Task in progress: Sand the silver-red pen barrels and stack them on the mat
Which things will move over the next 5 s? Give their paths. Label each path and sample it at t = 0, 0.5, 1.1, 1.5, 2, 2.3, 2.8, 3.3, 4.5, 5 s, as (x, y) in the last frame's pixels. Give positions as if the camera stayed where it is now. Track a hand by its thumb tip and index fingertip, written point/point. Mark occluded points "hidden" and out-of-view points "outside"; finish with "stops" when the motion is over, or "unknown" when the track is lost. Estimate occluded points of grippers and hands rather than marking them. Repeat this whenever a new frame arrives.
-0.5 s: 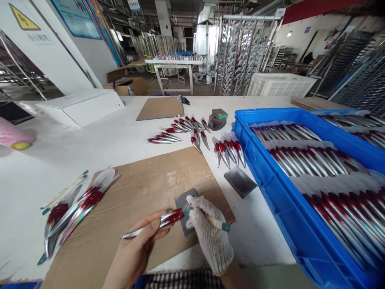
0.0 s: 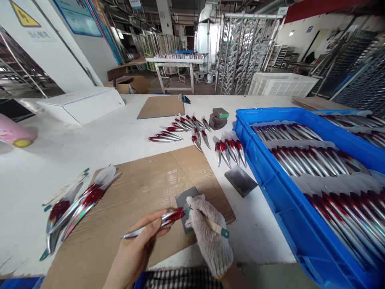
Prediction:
silver-red pen barrel: (159, 222) (161, 225) (162, 227) (163, 223) (161, 225) (161, 226) (159, 228) (162, 229) hidden (99, 197)
dark sanding sponge with green edge: (241, 181) (241, 181) (241, 181) (236, 179) (196, 203) (210, 196) (202, 202) (190, 222) (213, 194) (213, 194)
thin sanding stick with teal tips: (209, 222) (207, 227) (209, 218) (257, 194) (211, 229) (217, 224) (213, 245) (207, 271) (221, 199) (221, 201)
right hand: (195, 210)/(190, 202) (196, 210)/(189, 206) (196, 210)/(187, 209) (233, 186)/(229, 178) (208, 217)/(199, 193) (204, 222)/(196, 205) (203, 220)/(194, 202) (204, 218)/(198, 204) (218, 203)/(213, 183) unknown

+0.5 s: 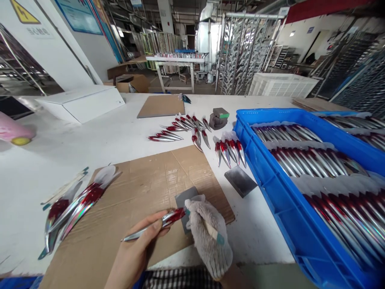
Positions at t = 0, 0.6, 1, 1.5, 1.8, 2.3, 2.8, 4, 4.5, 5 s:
silver-red pen barrel: (160, 224) (161, 226) (162, 222) (161, 224) (160, 226) (159, 228) (162, 228) hidden (98, 196) (98, 196)
silver-red pen barrel: (218, 150) (218, 150) (218, 150) (218, 150) (218, 150) (218, 150) (218, 150) (218, 150) (223, 145) (211, 146)
dark sanding sponge with green edge: (241, 181) (241, 181) (236, 179) (196, 203) (210, 196) (201, 202) (189, 222) (212, 194) stops
thin sanding stick with teal tips: (207, 226) (209, 217) (257, 194) (210, 229) (216, 224) (212, 245) (207, 270) (220, 198) (220, 201) (221, 204)
right hand: (196, 210)/(189, 206) (195, 209)/(187, 208) (233, 187)/(229, 178) (208, 217)/(199, 193) (204, 221)/(196, 204) (203, 220)/(194, 202) (204, 218)/(197, 204) (217, 203)/(213, 183) unknown

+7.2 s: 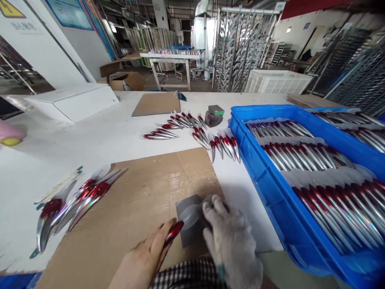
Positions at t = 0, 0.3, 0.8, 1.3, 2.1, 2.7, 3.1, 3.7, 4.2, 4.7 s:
silver-red pen barrel: (170, 237) (166, 229) (163, 219) (166, 220) (170, 229) (169, 234) (172, 235) (172, 231) (178, 230) (174, 234)
dark sanding sponge with green edge: (209, 206) (201, 224) (197, 201) (190, 200) (214, 203) (204, 215) (206, 205) (209, 196) (202, 200) (205, 206)
thin sanding stick with teal tips: (217, 253) (228, 261) (211, 237) (208, 233) (236, 245) (226, 251) (219, 255) (235, 220) (221, 233) (215, 258)
left hand: (163, 243)/(172, 225) (166, 236)/(173, 219) (163, 219)/(168, 208) (162, 220)/(168, 210) (169, 234)/(172, 214) (169, 243)/(172, 219) (170, 244)/(173, 220) (167, 240)/(170, 214) (173, 240)/(178, 215) (171, 244)/(176, 218)
right hand: (198, 237)/(192, 217) (202, 262)/(194, 240) (199, 223)/(191, 210) (185, 208)/(180, 207) (223, 224)/(213, 204) (197, 233)/(194, 217) (198, 233)/(193, 217) (218, 210)/(215, 193) (207, 220)/(199, 201) (201, 227)/(195, 212)

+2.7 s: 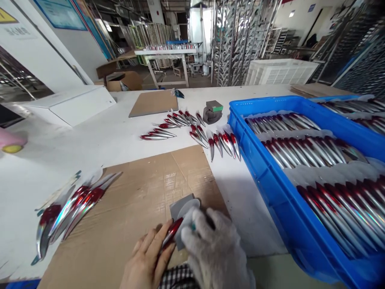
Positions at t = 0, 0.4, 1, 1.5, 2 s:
dark sanding sponge with green edge: (203, 217) (206, 207) (206, 198) (201, 202) (204, 207)
thin sanding stick with teal tips: (227, 255) (220, 259) (235, 224) (220, 237) (215, 262)
right hand: (197, 236)/(193, 219) (198, 235)/(192, 219) (216, 214)/(213, 195) (206, 223)/(197, 203) (201, 230)/(194, 214)

